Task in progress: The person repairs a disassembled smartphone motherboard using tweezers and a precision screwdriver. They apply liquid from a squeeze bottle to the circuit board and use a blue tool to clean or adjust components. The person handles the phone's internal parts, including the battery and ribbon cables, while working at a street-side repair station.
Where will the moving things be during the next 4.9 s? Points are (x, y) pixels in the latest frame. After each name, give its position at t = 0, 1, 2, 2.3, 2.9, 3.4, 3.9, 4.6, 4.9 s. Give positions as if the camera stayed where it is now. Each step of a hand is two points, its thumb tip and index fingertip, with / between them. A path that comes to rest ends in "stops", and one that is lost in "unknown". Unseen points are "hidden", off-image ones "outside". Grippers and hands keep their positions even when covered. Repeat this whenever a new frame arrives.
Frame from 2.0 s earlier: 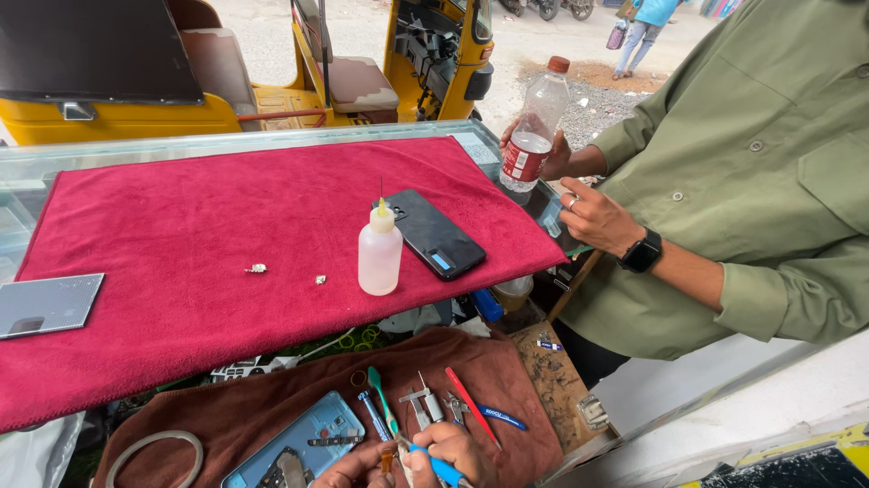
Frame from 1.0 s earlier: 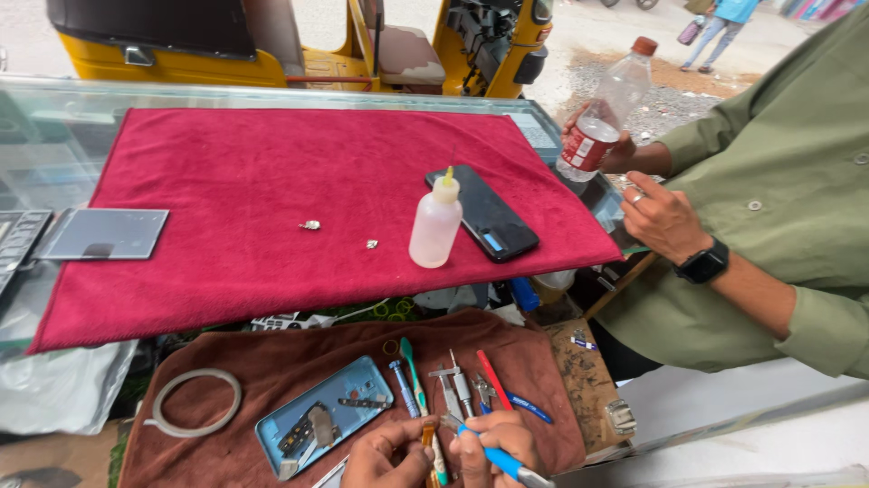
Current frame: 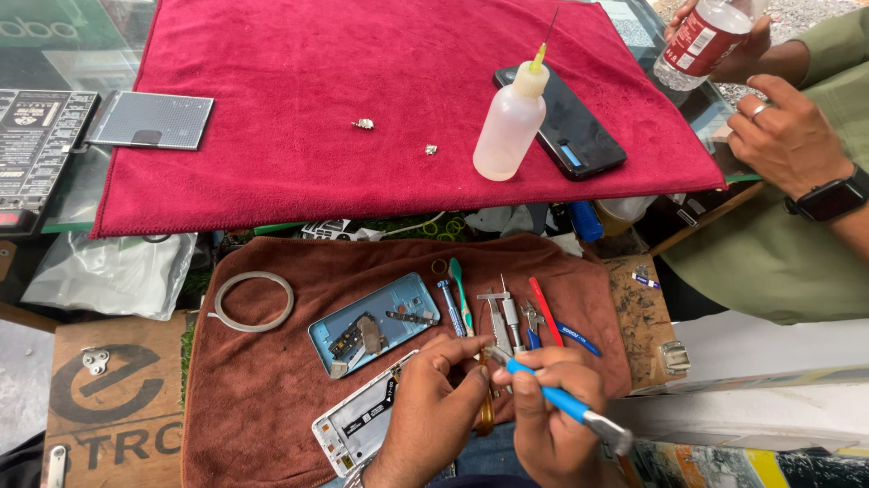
blue double-ended brush tool: (557, 397) (541, 406) (534, 348) (576, 290) (555, 171) (604, 332) (582, 349) stops
orange ribbon cable: (485, 400) (486, 393) (494, 408) (475, 366) (467, 358) (437, 333) (435, 325) stops
squeeze bottle with yellow needle tip: (511, 127) (511, 127) (511, 127) (511, 127) (505, 135) (558, 302) (554, 310) stops
left hand: (484, 376)/(492, 343) (483, 372)/(490, 341) (499, 396)/(508, 378) (475, 362)/(486, 344) (452, 338)/(462, 328) (438, 329)/(415, 300) (447, 337)/(411, 297) stops
right hand: (525, 370)/(543, 361) (516, 383)/(534, 372) (503, 339)/(503, 367) (542, 278)/(533, 282) (481, 166)/(518, 118) (561, 326)/(567, 265) (574, 337)/(559, 286) stops

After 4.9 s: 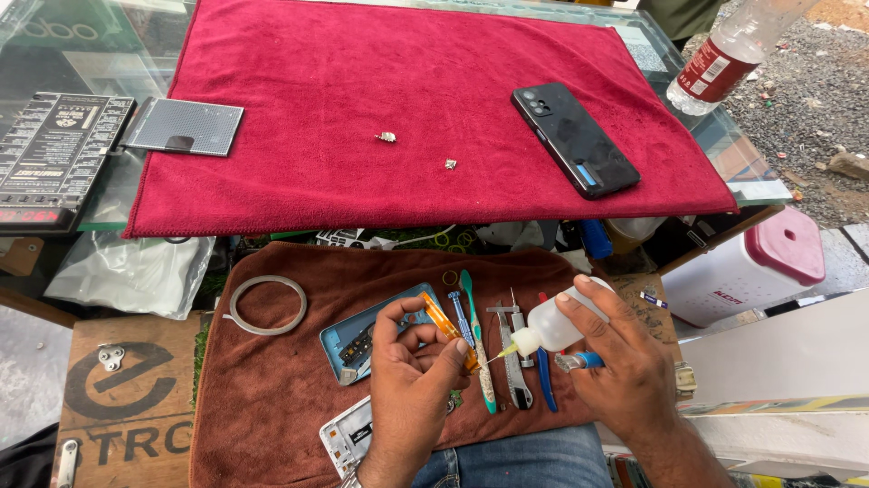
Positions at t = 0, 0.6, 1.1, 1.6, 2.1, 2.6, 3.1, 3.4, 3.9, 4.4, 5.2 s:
blue double-ended brush tool: (582, 361) (580, 354) (581, 320) (566, 338) (566, 339) (567, 185) (527, 160) (599, 266) (548, 391) (581, 378) (523, 391)
orange ribbon cable: (447, 328) (444, 327) (434, 328) (438, 324) (434, 326) (436, 346) (408, 334) (410, 334) (415, 341) (426, 335) (427, 338)
squeeze bottle with yellow needle tip: (559, 320) (551, 321) (541, 294) (543, 306) (537, 308) (538, 150) (514, 136) stops
left hand: (459, 342)/(423, 299) (457, 340)/(422, 301) (447, 339)/(410, 302) (449, 334)/(414, 300) (448, 338)/(413, 298) (436, 343)/(430, 321) (421, 337)/(422, 328) (433, 342)/(429, 330) (439, 346)/(436, 334) (453, 346)/(453, 327) (466, 364)/(457, 334)
right hand: (580, 346)/(564, 297) (567, 349)/(560, 292) (556, 317)/(546, 263) (557, 334)/(540, 282) (550, 336)/(539, 277) (521, 182)/(546, 136) (494, 175)/(538, 122) (562, 236)/(554, 213) (524, 373)/(521, 359) (542, 376)/(527, 362) (486, 385)/(488, 380)

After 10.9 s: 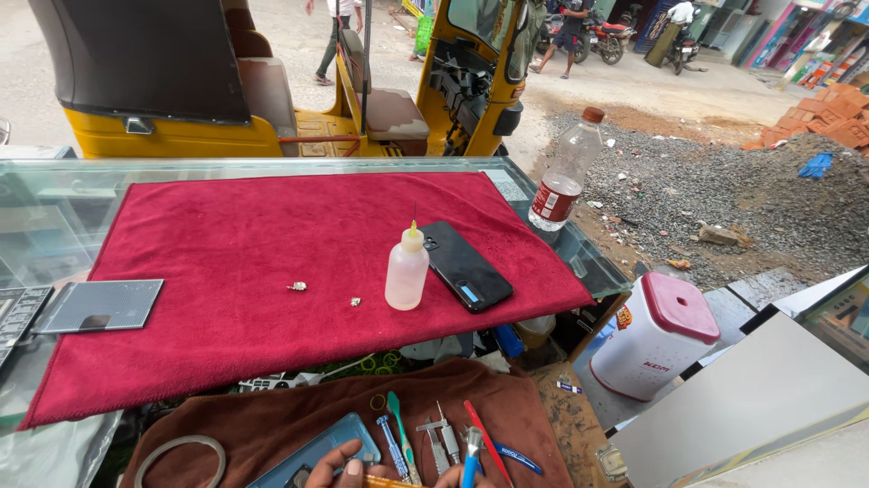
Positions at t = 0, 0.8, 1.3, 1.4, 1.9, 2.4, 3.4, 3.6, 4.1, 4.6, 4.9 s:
blue double-ended brush tool: (470, 465) (523, 439) (524, 449) (527, 446) (527, 431) (517, 445) (497, 475) (466, 487) outside outside outside
orange ribbon cable: (386, 481) (436, 458) (241, 284) (229, 277) (239, 293) stops
opened white phone with motherboard: hidden outside outside outside outside outside (385, 483) (397, 476) (397, 478) outside outside
left hand: (354, 459)/(353, 447) (391, 469)/(390, 474) (234, 304)/(224, 307) (225, 308)/(209, 303) outside outside outside/(396, 429) outside/(402, 436) outside/(405, 438) outside/(404, 454) outside/(419, 453)
right hand: (438, 471)/(439, 475) (485, 438)/(482, 445) (520, 425)/(488, 438) (525, 416)/(489, 431) (499, 414)/(486, 406) (573, 428)/(515, 389) (455, 469)/(463, 452) (424, 480)/(430, 463) (421, 477)/(422, 465) outside/(417, 470) outside/(419, 482)

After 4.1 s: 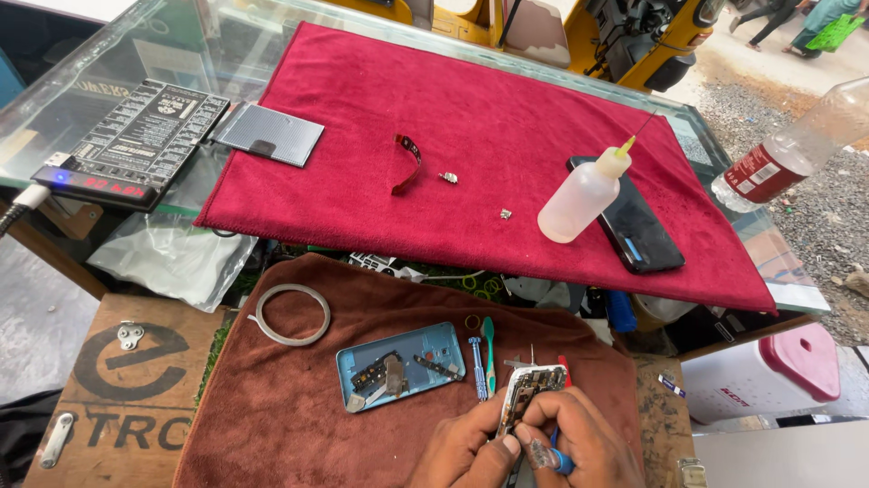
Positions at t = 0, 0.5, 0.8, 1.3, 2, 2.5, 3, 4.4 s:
blue double-ended brush tool: (554, 458) (539, 465) outside outside (545, 449) (515, 428) (502, 424) (613, 459)
opened white phone with motherboard: (525, 423) (523, 443) (535, 458) (548, 455) (507, 426) (501, 433) (489, 429) (490, 428)
left hand: (504, 441)/(525, 384) (501, 445)/(523, 399) (520, 442)/(550, 407) (519, 447)/(523, 377) (477, 416)/(457, 357) (465, 406)/(457, 370) (451, 401)/(452, 387) (468, 431)/(464, 429)
right hand: (526, 426)/(531, 416) (523, 441)/(532, 419) (540, 461)/(539, 434) (558, 456)/(569, 446) (561, 467)/(566, 423) (501, 466)/(503, 431) (492, 456)/(500, 430) (579, 445)/(577, 420)

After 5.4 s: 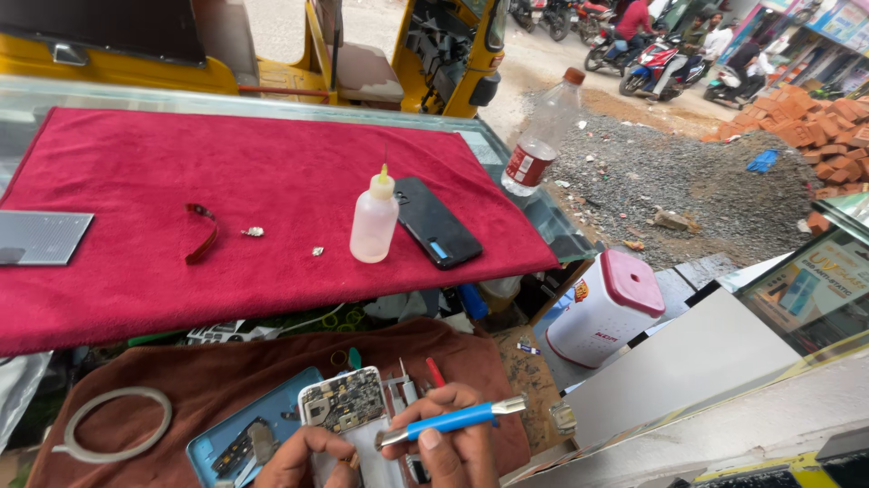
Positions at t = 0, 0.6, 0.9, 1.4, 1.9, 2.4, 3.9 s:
blue double-ended brush tool: (451, 422) (441, 435) (444, 440) (443, 435) (434, 239) (440, 313) (455, 348)
squeeze bottle with yellow needle tip: (375, 222) (375, 222) (375, 222) (375, 222) (367, 222) (386, 300) (411, 326)
opened white phone with motherboard: (358, 435) (365, 444) (365, 450) (365, 450) (354, 432) (347, 442) (355, 453)
left hand: (349, 454)/(344, 451) (368, 458)/(365, 456) (364, 464)/(361, 459) (368, 464)/(362, 466) (353, 439)/(345, 441) (350, 432)/(337, 437) (358, 442)/(346, 446)
right hand: (434, 428)/(438, 393) (418, 448)/(433, 412) (416, 447)/(432, 415) (408, 445)/(426, 417) (387, 249)/(409, 219) (396, 320)/(408, 273) (408, 351)/(422, 300)

